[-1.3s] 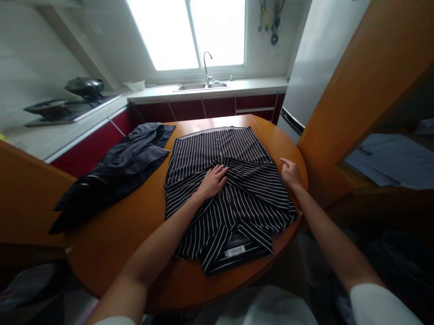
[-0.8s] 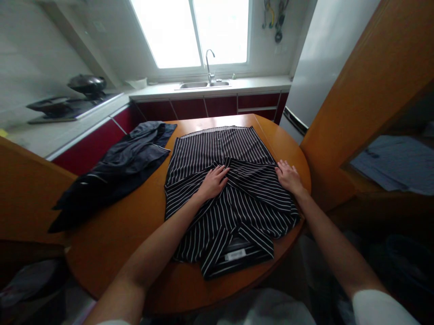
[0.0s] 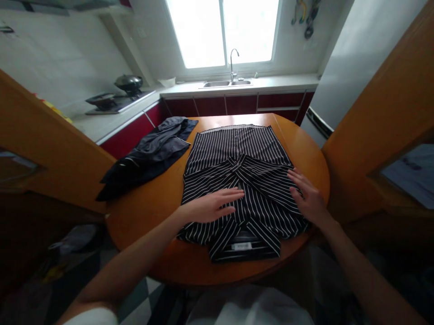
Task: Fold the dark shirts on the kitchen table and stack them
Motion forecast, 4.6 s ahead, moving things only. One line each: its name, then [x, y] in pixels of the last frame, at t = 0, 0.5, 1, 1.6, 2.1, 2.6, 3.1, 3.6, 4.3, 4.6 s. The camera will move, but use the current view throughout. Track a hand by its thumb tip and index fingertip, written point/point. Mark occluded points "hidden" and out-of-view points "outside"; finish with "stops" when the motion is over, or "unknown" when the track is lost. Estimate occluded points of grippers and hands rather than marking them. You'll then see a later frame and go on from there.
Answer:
left hand: [235, 208]/[247, 195] [212, 264]/[228, 242] [209, 248]/[224, 240] [215, 216]/[216, 203] [201, 239]/[205, 227] [208, 229]/[215, 217] [237, 237]/[236, 210] [208, 254]/[209, 227] [218, 239]/[227, 218] [225, 233]/[238, 217]
right hand: [291, 187]/[285, 173] [283, 258]/[265, 236] [281, 244]/[268, 241] [272, 215]/[281, 229] [286, 227]/[285, 231] [283, 223]/[279, 217] [256, 234]/[253, 210] unknown

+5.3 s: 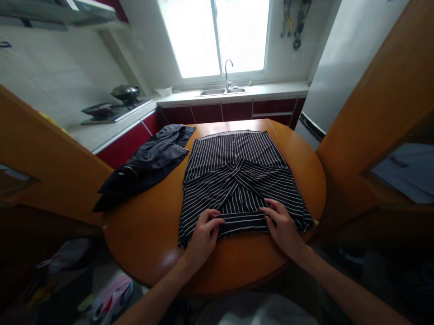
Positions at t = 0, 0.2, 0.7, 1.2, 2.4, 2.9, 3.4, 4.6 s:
left hand: [216, 224]/[226, 224] [217, 230]/[230, 220] [228, 240]/[234, 218] [190, 240]/[216, 230] [202, 242]/[215, 239] [199, 241]/[209, 238] [193, 233]/[201, 234] [209, 164]/[208, 166]
right hand: [271, 216]/[259, 210] [270, 219]/[255, 210] [262, 230]/[252, 213] [297, 226]/[275, 219] [303, 226]/[286, 226] [300, 229]/[289, 229] [307, 222]/[298, 224] [267, 156]/[267, 159]

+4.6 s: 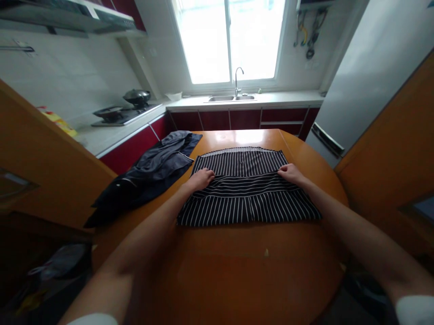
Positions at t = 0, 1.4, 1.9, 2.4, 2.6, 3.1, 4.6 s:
left hand: [214, 177]/[213, 178] [193, 189]/[192, 185] [209, 176]/[206, 176] [210, 177]/[208, 180] [209, 176]/[206, 183] [236, 181]/[238, 172] [200, 217]/[201, 201]
right hand: [279, 172]/[278, 174] [290, 185]/[293, 179] [289, 178]/[290, 173] [270, 175]/[269, 175] [272, 173]/[271, 174] [272, 174]/[271, 176] [283, 212]/[281, 196]

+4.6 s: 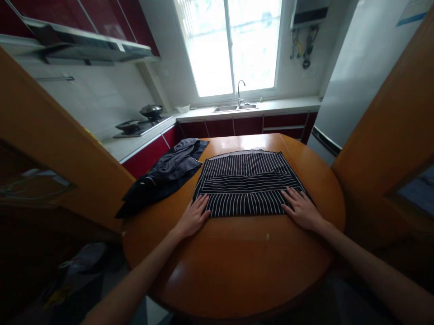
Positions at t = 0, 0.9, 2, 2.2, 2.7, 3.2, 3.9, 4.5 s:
black shirt with white stripes: [247, 183] [247, 202] [245, 200] [246, 199] [245, 200] [247, 200] [242, 213] [240, 197]
left hand: [209, 210]/[210, 197] [177, 243]/[186, 240] [213, 189]/[213, 186] [243, 204]/[244, 190] [201, 214]/[204, 199] [184, 234]/[201, 226] [168, 239]/[179, 236] [196, 181]/[195, 184]
right hand: [283, 205]/[281, 192] [318, 237]/[313, 237] [277, 183]/[277, 184] [253, 199]/[249, 187] [296, 205]/[293, 192] [317, 228]/[301, 220] [333, 220]/[327, 220] [276, 169]/[279, 170]

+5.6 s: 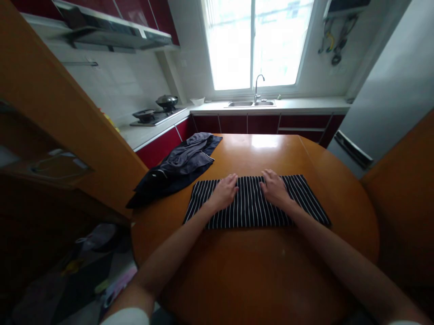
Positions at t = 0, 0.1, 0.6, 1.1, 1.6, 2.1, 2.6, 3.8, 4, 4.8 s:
left hand: [234, 188]/[236, 178] [248, 195]/[251, 184] [202, 190]/[202, 183] [247, 209]/[250, 196] [247, 186]/[246, 178] [205, 185]/[204, 179] [207, 230]/[216, 216] [202, 184]/[201, 184] [215, 190]/[212, 189] [247, 192]/[246, 181]
right hand: [263, 184]/[263, 174] [252, 191]/[250, 180] [296, 183]/[298, 177] [253, 203]/[250, 192] [265, 184]/[267, 176] [300, 179]/[303, 173] [295, 224]/[288, 207] unknown

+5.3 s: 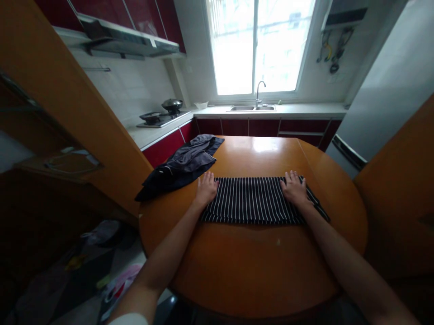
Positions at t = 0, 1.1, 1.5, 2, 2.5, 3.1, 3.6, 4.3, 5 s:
black shirt with white stripes: [254, 200] [251, 198] [251, 198] [251, 198] [247, 198] [250, 196] [238, 197] [241, 197] [223, 197]
left hand: [219, 182]/[215, 175] [254, 190]/[254, 180] [254, 189]/[255, 180] [256, 190]/[254, 178] [270, 208]/[268, 190] [268, 201]/[267, 189] [258, 184]/[257, 173] [262, 183]/[261, 169] [210, 195]/[207, 182]
right hand: [280, 181]/[284, 174] [297, 180]/[303, 176] [278, 181]/[278, 172] [266, 190]/[269, 181] [304, 184]/[306, 182] [301, 186]/[298, 181] [260, 191]/[259, 179] [284, 178]/[279, 177] [244, 205]/[238, 193]

